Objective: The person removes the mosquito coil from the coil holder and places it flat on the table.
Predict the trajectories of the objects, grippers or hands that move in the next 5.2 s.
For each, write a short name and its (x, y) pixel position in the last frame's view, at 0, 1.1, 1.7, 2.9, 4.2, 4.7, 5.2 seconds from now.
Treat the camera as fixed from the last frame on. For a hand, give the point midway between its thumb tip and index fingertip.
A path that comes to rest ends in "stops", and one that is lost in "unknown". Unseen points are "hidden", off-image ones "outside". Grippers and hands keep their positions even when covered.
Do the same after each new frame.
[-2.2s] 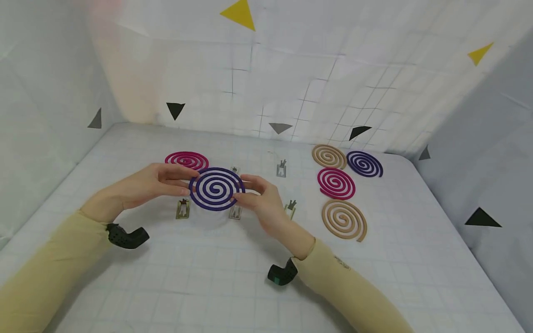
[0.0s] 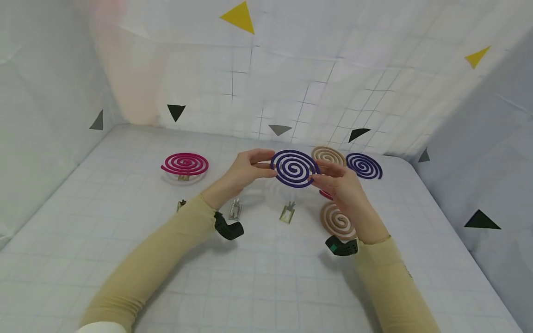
purple mosquito coil: (294, 168) (342, 165) (368, 172) (373, 190) (376, 194) stops
left hand: (281, 163) (330, 163) (356, 168) (362, 190) (366, 192) (369, 195) (369, 195)
right hand: (320, 168) (369, 165) (396, 173) (401, 190) stops

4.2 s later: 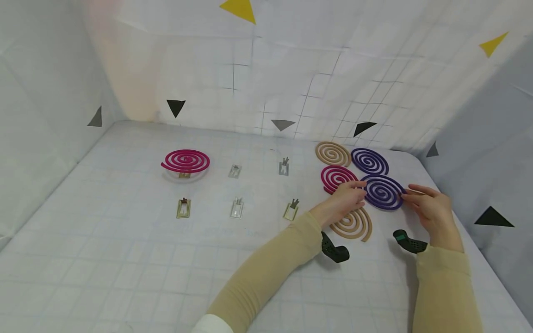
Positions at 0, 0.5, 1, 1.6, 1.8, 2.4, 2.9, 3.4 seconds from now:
left hand: (372, 189) (375, 192) (376, 192) (376, 192) (376, 192) (366, 188) (331, 172) (257, 160)
right hand: (410, 190) (410, 188) (409, 186) (408, 185) (409, 185) (399, 166) (381, 154) (334, 152)

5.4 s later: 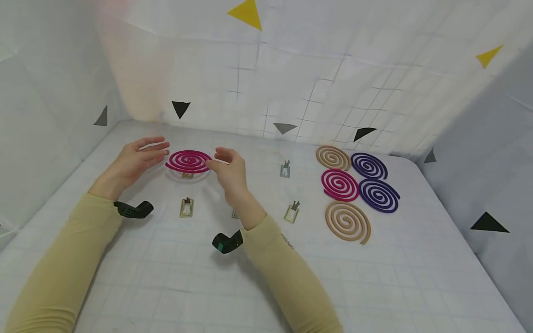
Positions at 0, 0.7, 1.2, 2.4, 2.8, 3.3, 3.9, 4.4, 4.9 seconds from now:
magenta mosquito coil: (189, 161) (189, 161) (189, 161) (190, 161) (190, 160) (189, 160) (191, 160) (195, 158) (200, 156)
left hand: (169, 145) (175, 150) (178, 151) (178, 151) (179, 150) (177, 149) (176, 147) (179, 147) (185, 147)
right hand: (216, 155) (213, 169) (211, 170) (212, 170) (212, 169) (212, 168) (213, 167) (218, 162) (225, 157)

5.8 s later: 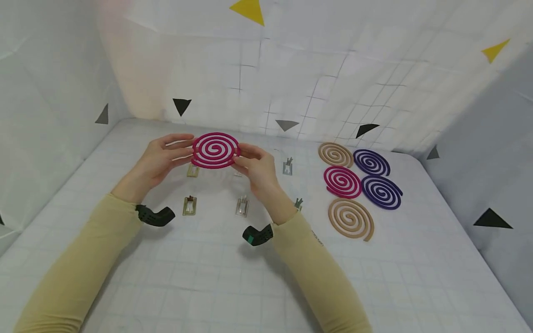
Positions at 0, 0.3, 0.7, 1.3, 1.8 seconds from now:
magenta mosquito coil: (216, 150) (224, 154) (239, 157) (272, 155) hidden
left hand: (198, 143) (208, 147) (222, 149) (255, 144) unknown
right hand: (242, 150) (250, 154) (266, 157) (301, 156) unknown

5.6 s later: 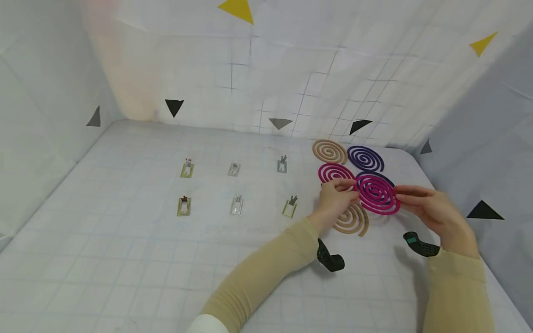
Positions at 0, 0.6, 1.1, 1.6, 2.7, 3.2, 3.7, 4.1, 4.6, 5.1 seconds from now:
magenta mosquito coil: (377, 193) (386, 208) (395, 218) (398, 225) (396, 226) stops
left hand: (364, 189) (373, 201) (385, 211) (390, 218) (393, 222) (390, 218) (388, 218) (383, 212) (377, 200) (371, 193)
right hand: (405, 192) (410, 203) (413, 209) (417, 210) (416, 210) (415, 208) (415, 206) (416, 203) (418, 194) (419, 186)

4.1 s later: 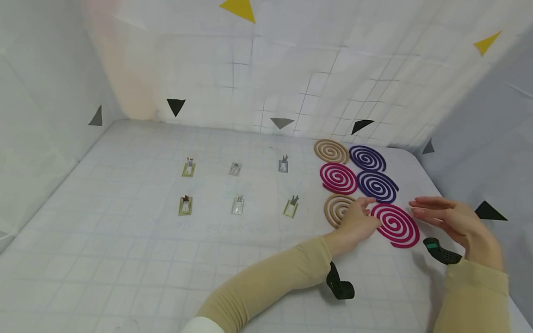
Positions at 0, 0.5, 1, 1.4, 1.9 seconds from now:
left hand: (385, 213) (378, 200) (372, 193) (371, 192) unknown
right hand: (418, 204) (420, 194) (421, 187) (420, 184) unknown

